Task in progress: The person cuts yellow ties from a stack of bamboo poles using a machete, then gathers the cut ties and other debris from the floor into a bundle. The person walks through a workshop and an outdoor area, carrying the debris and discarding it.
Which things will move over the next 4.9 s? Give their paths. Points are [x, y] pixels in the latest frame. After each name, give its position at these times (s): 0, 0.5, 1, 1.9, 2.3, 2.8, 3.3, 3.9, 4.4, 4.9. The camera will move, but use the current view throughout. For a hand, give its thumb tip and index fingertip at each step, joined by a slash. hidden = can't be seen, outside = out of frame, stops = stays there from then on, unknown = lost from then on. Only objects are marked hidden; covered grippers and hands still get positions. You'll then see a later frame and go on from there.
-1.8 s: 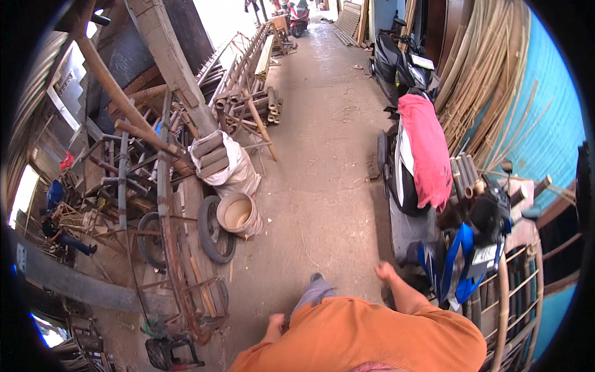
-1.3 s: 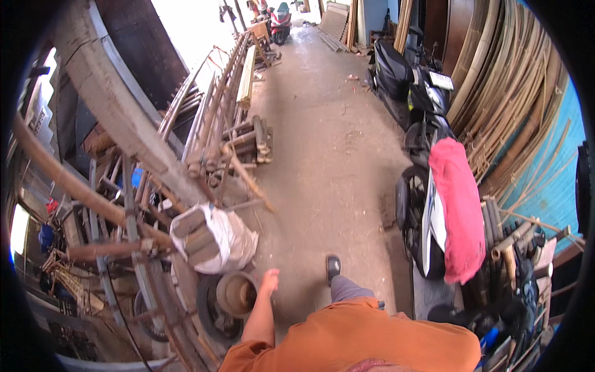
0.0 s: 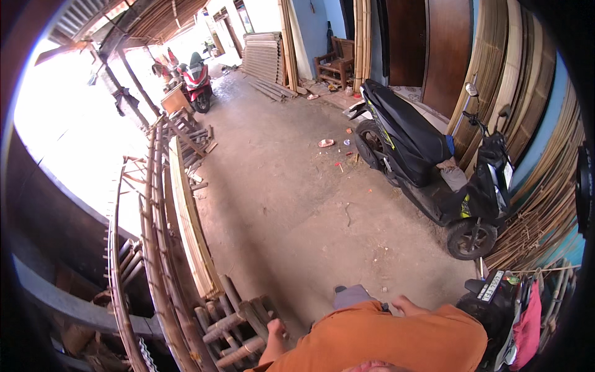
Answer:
small white cigarette: hidden hidden hidden hidden hidden hidden hidden [288, 75] [297, 80] [304, 93]
left hand: [278, 318]/[281, 320] [259, 262]/[260, 264] [239, 166]/[242, 167] [236, 124]/[236, 126] [253, 99]/[255, 99] [264, 92]/[265, 94] [276, 80]/[277, 82] [293, 74]/[295, 76] [296, 81]/[299, 85] [304, 93]/[305, 97]
right hand: [391, 301]/[392, 303] [308, 186]/[311, 188] [322, 206]/[325, 208] [281, 129]/[283, 133] [282, 122]/[285, 124] [300, 81]/[302, 84] [289, 100]/[290, 102] [287, 82]/[287, 85] [259, 103]/[257, 106] [260, 111]/[259, 114]

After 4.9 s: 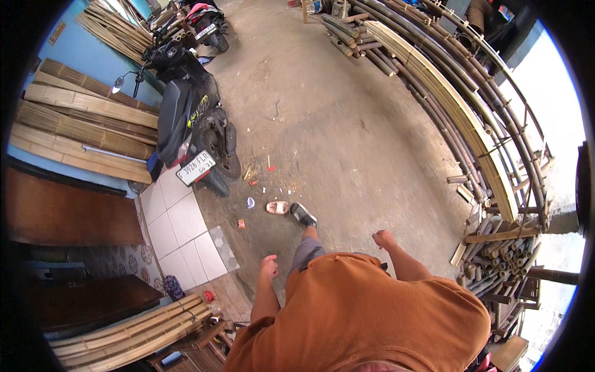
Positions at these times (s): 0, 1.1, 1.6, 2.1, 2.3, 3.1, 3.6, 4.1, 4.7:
small white cigarette: [275, 266] hidden hidden hidden [234, 24] outside hidden hidden hidden
left hand: [274, 262]/[276, 257] [241, 98]/[243, 106] [234, 51]/[236, 53] [231, 23]/[232, 24] [234, 23]/[235, 24] outside outside outside outside
right hand: [374, 237]/[376, 239] [323, 70]/[328, 75] [297, 34]/[299, 37] [290, 15]/[291, 17] outside/[283, 1] outside outside outside outside

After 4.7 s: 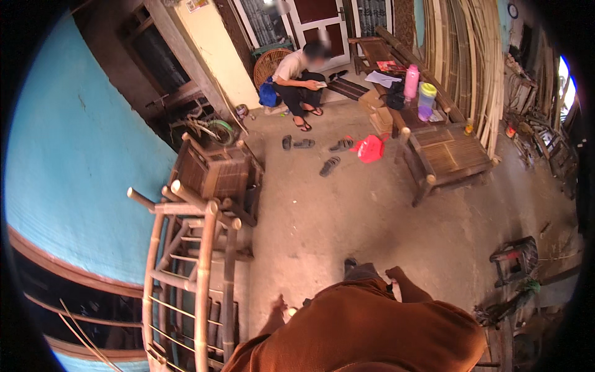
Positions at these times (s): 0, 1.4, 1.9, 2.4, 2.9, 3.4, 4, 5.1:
small white cigarette: hidden hidden [267, 181] [305, 157] [293, 173] hidden hidden hidden
left hand: [280, 291]/[284, 298] [277, 165]/[278, 170] [270, 173]/[270, 176] [307, 153]/[307, 156] [295, 171]/[300, 174] [319, 150]/[322, 152] [303, 171]/[305, 171] [302, 166]/[309, 169]
right hand: [388, 274]/[388, 274] [345, 184]/[347, 191] [353, 168]/[355, 175] [368, 182]/[368, 189] [367, 179]/[367, 186] [363, 195]/[364, 203] [367, 177]/[368, 183] [363, 180]/[363, 187]

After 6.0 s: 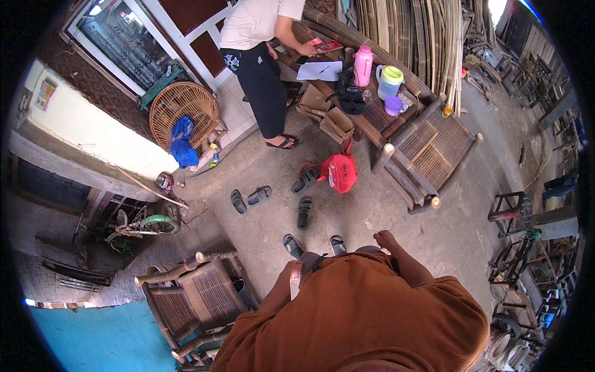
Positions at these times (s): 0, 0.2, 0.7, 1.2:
left hand: [301, 266]/[304, 262] [300, 265]/[302, 265] [291, 262]/[291, 258] [275, 287]/[275, 282]
right hand: [374, 235]/[377, 241] [374, 237]/[377, 243] [366, 237]/[373, 242] [347, 235]/[352, 240]

